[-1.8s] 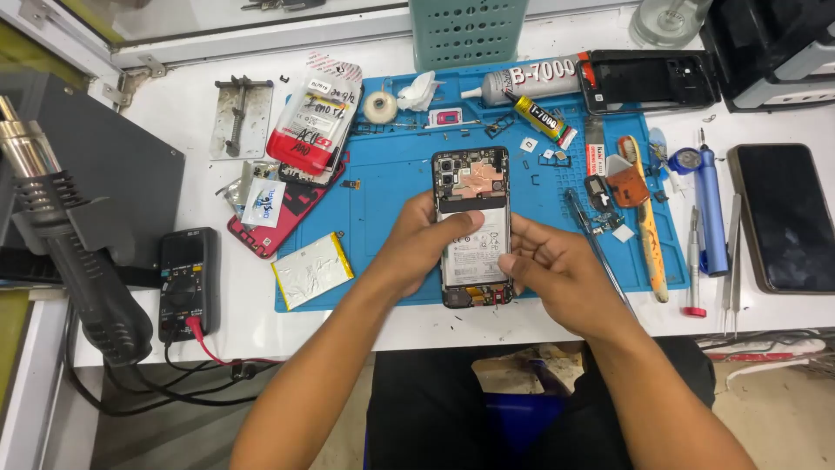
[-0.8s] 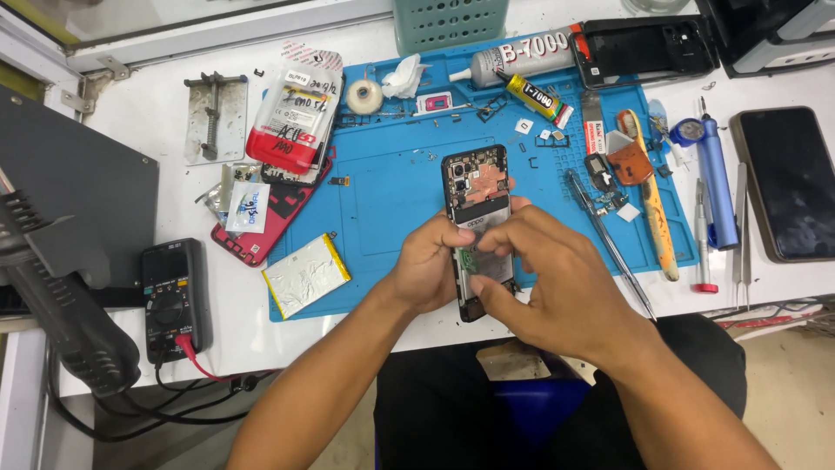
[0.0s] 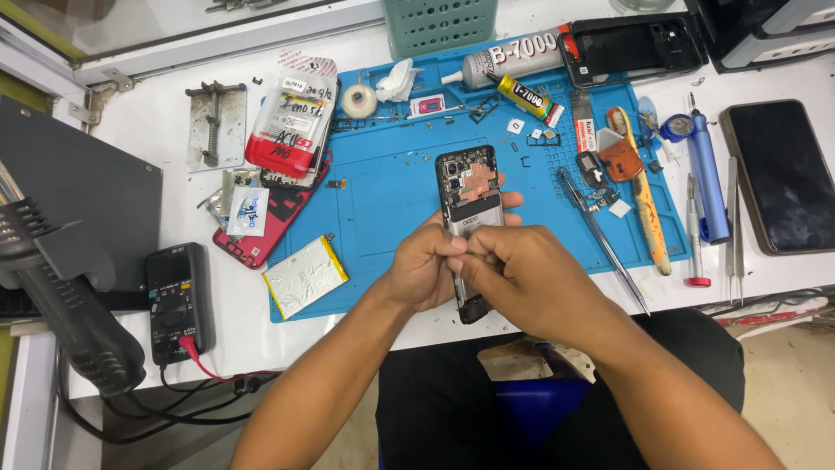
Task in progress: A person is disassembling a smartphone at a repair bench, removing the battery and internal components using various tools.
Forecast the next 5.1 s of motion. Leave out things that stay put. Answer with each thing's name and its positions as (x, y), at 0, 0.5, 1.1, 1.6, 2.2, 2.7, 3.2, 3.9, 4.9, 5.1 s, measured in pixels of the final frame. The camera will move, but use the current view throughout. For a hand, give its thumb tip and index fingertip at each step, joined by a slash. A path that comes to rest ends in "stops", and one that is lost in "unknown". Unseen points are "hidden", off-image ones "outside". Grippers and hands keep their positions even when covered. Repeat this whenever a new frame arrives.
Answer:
silver phone battery with green pull tab: (475, 226) (481, 224) (479, 222) (468, 216) (473, 220) (473, 223) (471, 228) (470, 234) (467, 240) (468, 244)
left hand: (459, 243)/(506, 191) (471, 232)/(513, 208) (458, 209)/(523, 207) (448, 200)/(483, 258) (452, 210)/(478, 253) (454, 210)/(475, 250) (455, 213)/(477, 253) (462, 219)/(482, 263) (461, 209)/(483, 260) (463, 211)/(481, 260)
right hand: (458, 261)/(482, 287) (454, 253)/(484, 283) (455, 240)/(487, 280) (451, 233)/(481, 270) (458, 232)/(487, 270) (460, 235)/(485, 277) (463, 240)/(486, 282) (464, 245)/(487, 288) stops

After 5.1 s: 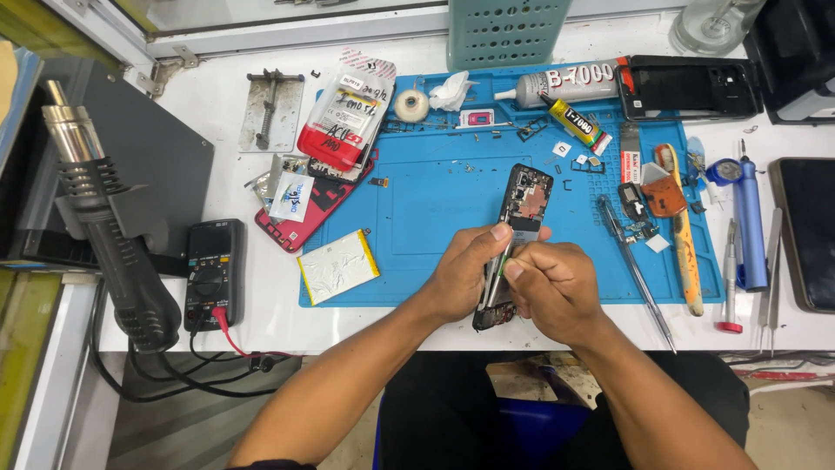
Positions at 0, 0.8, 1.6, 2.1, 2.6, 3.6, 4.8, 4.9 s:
left hand: (510, 224)/(520, 274) (512, 224)/(531, 277) (507, 226)/(548, 252) (506, 229)/(546, 255) (507, 227)/(546, 258) (504, 226)/(537, 265) (505, 222)/(543, 257) (501, 221)/(545, 252)

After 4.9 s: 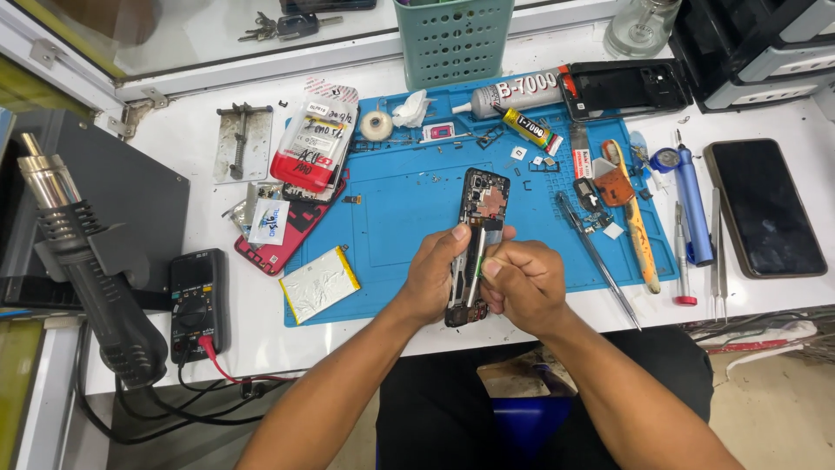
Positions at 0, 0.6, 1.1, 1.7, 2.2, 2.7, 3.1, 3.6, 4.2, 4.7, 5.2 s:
opened smartphone with exposed circuit board: (476, 245) (475, 246) (475, 244) (449, 230) (454, 227) (455, 231) (453, 230) (454, 230) (448, 218) (449, 218) (451, 226)
silver phone battery with green pull tab: (479, 262) (481, 263) (495, 262) (508, 233) (515, 233) (515, 234) (513, 237) (510, 238) (497, 242) (562, 209) (586, 221)
left hand: (465, 225)/(509, 250) (465, 223)/(505, 259) (463, 227)/(510, 234) (421, 209)/(461, 212) (425, 206)/(468, 211) (476, 229)/(481, 227) (469, 227)/(477, 227) (472, 224)/(479, 227) (463, 210)/(473, 202) (467, 216)/(477, 197) (468, 224)/(480, 204)
right hand: (485, 261)/(499, 301) (488, 262)/(502, 299) (507, 257)/(522, 292) (529, 227)/(558, 232) (525, 240)/(524, 228) (498, 238)/(509, 206) (488, 236)/(499, 217) (495, 239)/(503, 222) (491, 252)/(492, 243) (542, 224)/(563, 181) (562, 220)/(584, 199)

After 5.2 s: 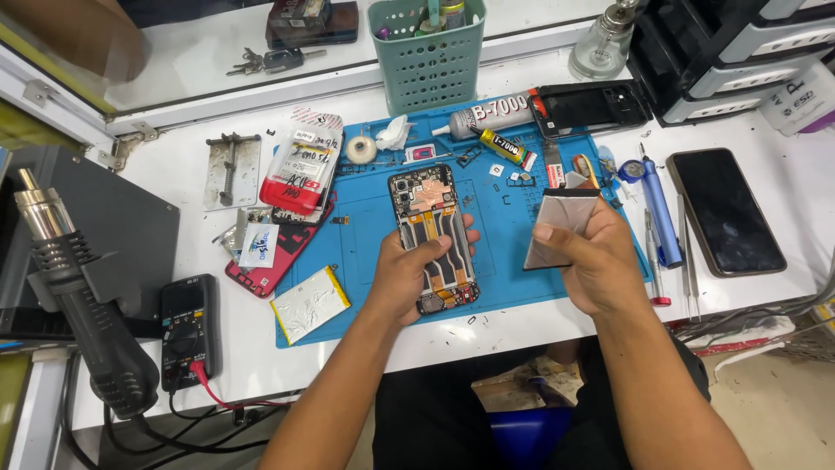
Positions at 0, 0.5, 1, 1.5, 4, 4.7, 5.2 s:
silver phone battery with green pull tab: (560, 228) (566, 237) (579, 216) (582, 239) hidden hidden hidden
right hand: (538, 229)/(557, 208) (534, 231)/(564, 215) (585, 199)/(558, 181) (547, 222)/(580, 223) outside outside outside

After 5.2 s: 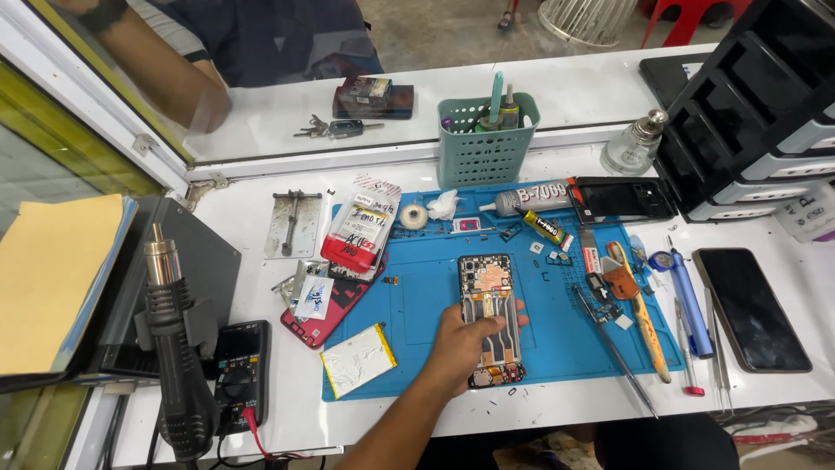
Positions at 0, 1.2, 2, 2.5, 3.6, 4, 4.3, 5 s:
opened smartphone with exposed circuit board: (492, 321) (500, 321) (507, 329) (514, 336) (519, 348) stops
left hand: (503, 318)/(509, 295) (482, 324)/(510, 305) (514, 328)/(532, 318) (522, 337)/(539, 322) (526, 344)/(544, 332) stops
right hand: (734, 135)/(725, 107) (525, 337)/(533, 323) (537, 346)/(535, 336) (565, 330)/(573, 301) (548, 324)/(547, 295) (549, 325)/(554, 300) stops

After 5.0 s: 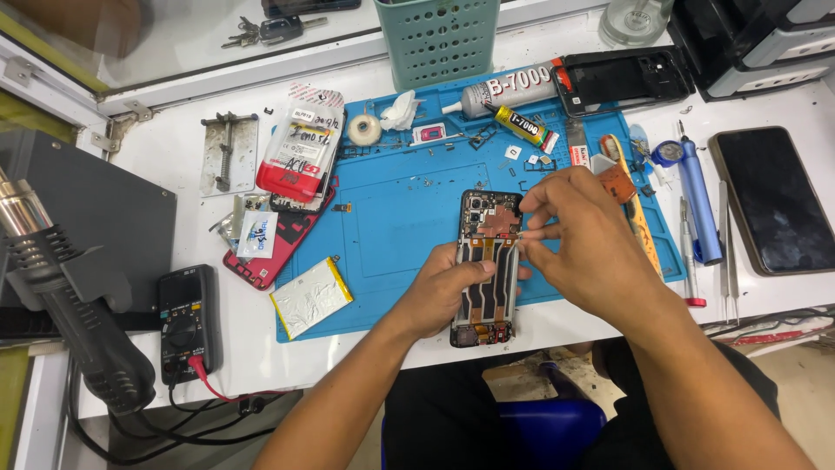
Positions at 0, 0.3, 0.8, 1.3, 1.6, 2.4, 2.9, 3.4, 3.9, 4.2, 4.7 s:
left hand: (494, 264)/(517, 248) (496, 267)/(520, 249) (491, 262)/(515, 248) (493, 262)/(506, 260) (493, 265)/(497, 271) (502, 274)/(527, 270) (501, 276)/(528, 274) (499, 271)/(514, 265) (499, 273)/(495, 282) (500, 276)/(526, 267) (498, 279)/(519, 265)
right hand: (527, 240)/(525, 213) (525, 241)/(527, 210) (525, 239)/(524, 215) (498, 236)/(495, 221) (497, 239)/(491, 221) (501, 240)/(498, 211) (503, 246)/(496, 216) (503, 240)/(507, 222) (507, 244)/(503, 225) (500, 238)/(507, 210) (495, 242)/(507, 210)

